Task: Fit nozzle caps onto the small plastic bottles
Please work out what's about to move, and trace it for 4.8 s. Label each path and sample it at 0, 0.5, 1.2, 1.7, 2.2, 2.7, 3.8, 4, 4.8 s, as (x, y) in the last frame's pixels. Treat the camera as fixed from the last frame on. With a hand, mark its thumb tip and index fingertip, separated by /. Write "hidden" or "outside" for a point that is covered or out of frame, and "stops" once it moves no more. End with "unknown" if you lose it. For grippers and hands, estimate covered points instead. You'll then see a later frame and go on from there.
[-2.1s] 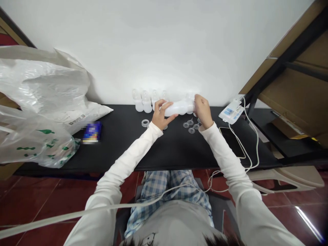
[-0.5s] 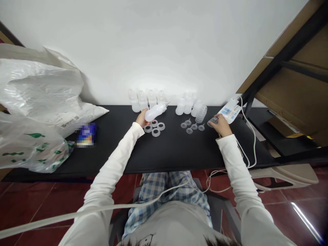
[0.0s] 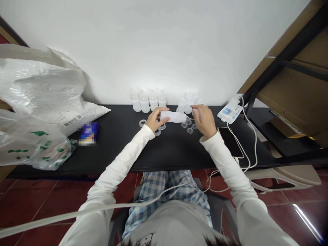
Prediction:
small translucent plastic bottle: (171, 117) (175, 118) (166, 117) (173, 112) (181, 106) hidden hidden hidden hidden
small translucent plastic bottle: (162, 102) (162, 102) (162, 102) (162, 102) (162, 102) (162, 102) (162, 102) (159, 104) (167, 119)
clear dome cap: (162, 94) (162, 94) (162, 94) (162, 94) (162, 94) (162, 94) (162, 94) (162, 94) (189, 109)
translucent screw collar ring: (183, 118) (187, 118) (179, 118) (208, 110) (213, 112) (182, 115) (140, 130) stops
clear pointed nozzle: (189, 120) (187, 119) (184, 119) (213, 109) (218, 115) (186, 115) hidden hidden hidden
left hand: (170, 117)/(167, 111) (169, 107)/(171, 116) (163, 104)/(161, 112) (175, 116)/(169, 112) (184, 116)/(180, 110) (182, 116)/(181, 112) (142, 132)/(140, 129) (143, 131)/(141, 123) (170, 108)/(172, 110)
right hand: (193, 110)/(190, 108) (184, 111)/(182, 114) (178, 121)/(177, 115) (205, 115)/(211, 104) (209, 115)/(217, 111) (186, 114)/(186, 112) (162, 90)/(165, 87) (158, 92)/(161, 88) (188, 97)/(188, 104)

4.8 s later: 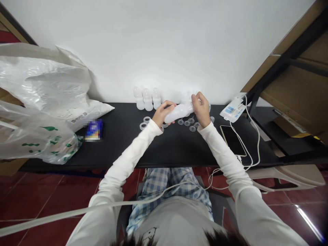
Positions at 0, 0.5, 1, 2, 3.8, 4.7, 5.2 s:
small translucent plastic bottle: (175, 114) (165, 117) (159, 115) (182, 113) (174, 103) (179, 104) (179, 104)
clear dome cap: (193, 107) (188, 114) (197, 109) (211, 120) (211, 120) (211, 120) hidden
translucent screw collar ring: (188, 109) (180, 115) (172, 113) (193, 111) (208, 107) (176, 114) (139, 115)
clear pointed nozzle: hidden (186, 114) (178, 112) hidden (211, 106) (180, 114) (206, 122)
left hand: (174, 106)/(176, 108) (168, 106)/(170, 114) (159, 105)/(162, 113) (182, 120)/(186, 113) (178, 111)/(173, 106) (177, 109)/(175, 112) (141, 114)/(134, 114)
right hand: (192, 96)/(192, 102) (188, 122)/(186, 111) (195, 114)/(194, 110) (195, 102)/(188, 111) (203, 105)/(205, 98) (178, 115)/(178, 112) (204, 125)/(202, 120)

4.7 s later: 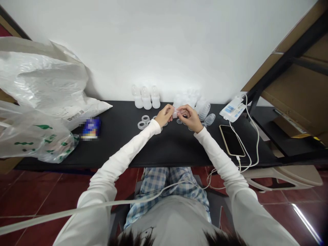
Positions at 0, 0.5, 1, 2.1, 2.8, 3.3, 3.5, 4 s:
small translucent plastic bottle: (156, 100) (156, 100) (156, 100) (178, 109) (166, 112) (160, 114) (155, 112) (164, 99)
clear dome cap: (155, 90) (155, 90) (155, 90) hidden (187, 111) (197, 116) (213, 111) (216, 117)
translucent screw collar ring: (174, 113) (137, 114) (138, 120) stops
translucent screw collar ring: hidden hidden hidden (192, 107) (181, 112) (191, 115) (206, 110) (211, 118)
clear pointed nozzle: (179, 113) (206, 121) hidden hidden hidden hidden hidden hidden
left hand: (175, 108)/(174, 111) (139, 113)/(132, 112) (137, 124)/(136, 118) (178, 112)/(174, 104) (166, 100)/(167, 112) (157, 102)/(159, 116) (150, 102)/(154, 114) (167, 106)/(162, 103)
right hand: (176, 114)/(177, 111) (203, 124)/(202, 120) (175, 101)/(173, 98) unknown

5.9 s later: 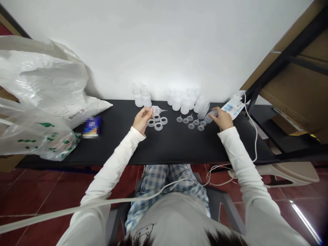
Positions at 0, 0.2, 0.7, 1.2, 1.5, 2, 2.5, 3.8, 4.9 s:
small translucent plastic bottle: (147, 99) (147, 99) (147, 99) (147, 99) (147, 99) (152, 101) (171, 110) (159, 126) hidden
clear dome cap: (145, 90) (145, 90) (145, 90) (145, 90) (145, 90) (162, 91) (192, 107) (182, 132) (213, 115)
translucent screw collar ring: (155, 111) (158, 113) (167, 119) (129, 116) (133, 118) stops
translucent screw collar ring: hidden hidden hidden hidden hidden (159, 96) (184, 108) (173, 130) (205, 115)
clear pointed nozzle: (161, 111) (164, 113) (172, 119) (177, 126) stops
left hand: (152, 109)/(149, 114) (156, 112)/(153, 116) (170, 113)/(169, 117) (132, 116)/(124, 115) (134, 122)/(131, 118) (154, 112)/(145, 100) (169, 97)/(170, 107) (162, 115)/(159, 126) unknown
right hand: (210, 113)/(213, 109) (209, 110)/(217, 105) (170, 119)/(172, 118) (177, 129)/(177, 127) (148, 95)/(148, 87) (158, 91)/(160, 85) (184, 106)/(186, 105) (179, 139)/(174, 143) (206, 116)/(209, 111)

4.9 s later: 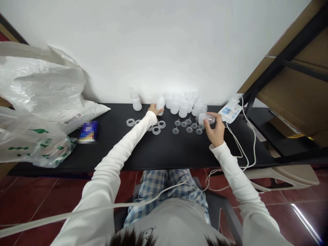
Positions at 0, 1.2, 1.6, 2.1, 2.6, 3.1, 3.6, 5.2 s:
small translucent plastic bottle: (136, 103) (136, 103) (136, 103) (136, 103) (136, 103) (136, 103) (136, 103) (163, 116)
clear dome cap: (210, 120) (182, 120) (180, 128) (218, 109) (211, 116) stops
clear dome cap: (133, 92) (133, 92) (133, 92) (133, 92) (133, 92) (133, 92) (133, 92) (181, 117)
translucent screw collar ring: (202, 119) (174, 119) (172, 127) (159, 117) (166, 119) (163, 125) (138, 115) (138, 116)
clear pointed nozzle: (208, 119) hidden hidden (164, 117) (172, 118) (169, 124) (183, 131) (182, 132)
right hand: (204, 120)/(206, 115) (176, 116)/(181, 120) (179, 129)/(173, 130) (215, 114)/(215, 106) (186, 119)/(187, 112) (173, 126)/(175, 127) (187, 131)/(181, 126) (177, 110)/(176, 117)

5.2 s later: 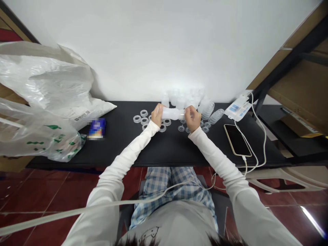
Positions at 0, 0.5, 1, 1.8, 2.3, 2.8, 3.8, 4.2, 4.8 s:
small translucent plastic bottle: (170, 113) (152, 104) (159, 108) (169, 109) (177, 112) (159, 115) (174, 106) stops
clear dome cap: (188, 115) (193, 107) (231, 101) (222, 111) stops
translucent screw collar ring: (181, 114) (163, 102) (169, 107) (182, 106) (189, 110) (171, 115) (201, 113) (180, 116) (173, 118)
clear pointed nozzle: hidden (167, 100) (174, 106) hidden hidden hidden (206, 115) (184, 116) (177, 118)
left hand: (160, 106)/(164, 109) (138, 96)/(147, 103) (146, 98)/(154, 107) (163, 110)/(162, 103) (176, 111)/(173, 109) (159, 102)/(161, 113) (176, 114)/(171, 107) (178, 115)/(180, 112) (173, 111)/(173, 116)
right hand: (183, 108)/(183, 114) (188, 108)/(188, 104) (229, 94)/(231, 96) (186, 101)/(183, 106) (191, 101)/(186, 108) (172, 120)/(167, 118) (199, 112)/(202, 107) (181, 112)/(184, 114) (172, 115)/(175, 118)

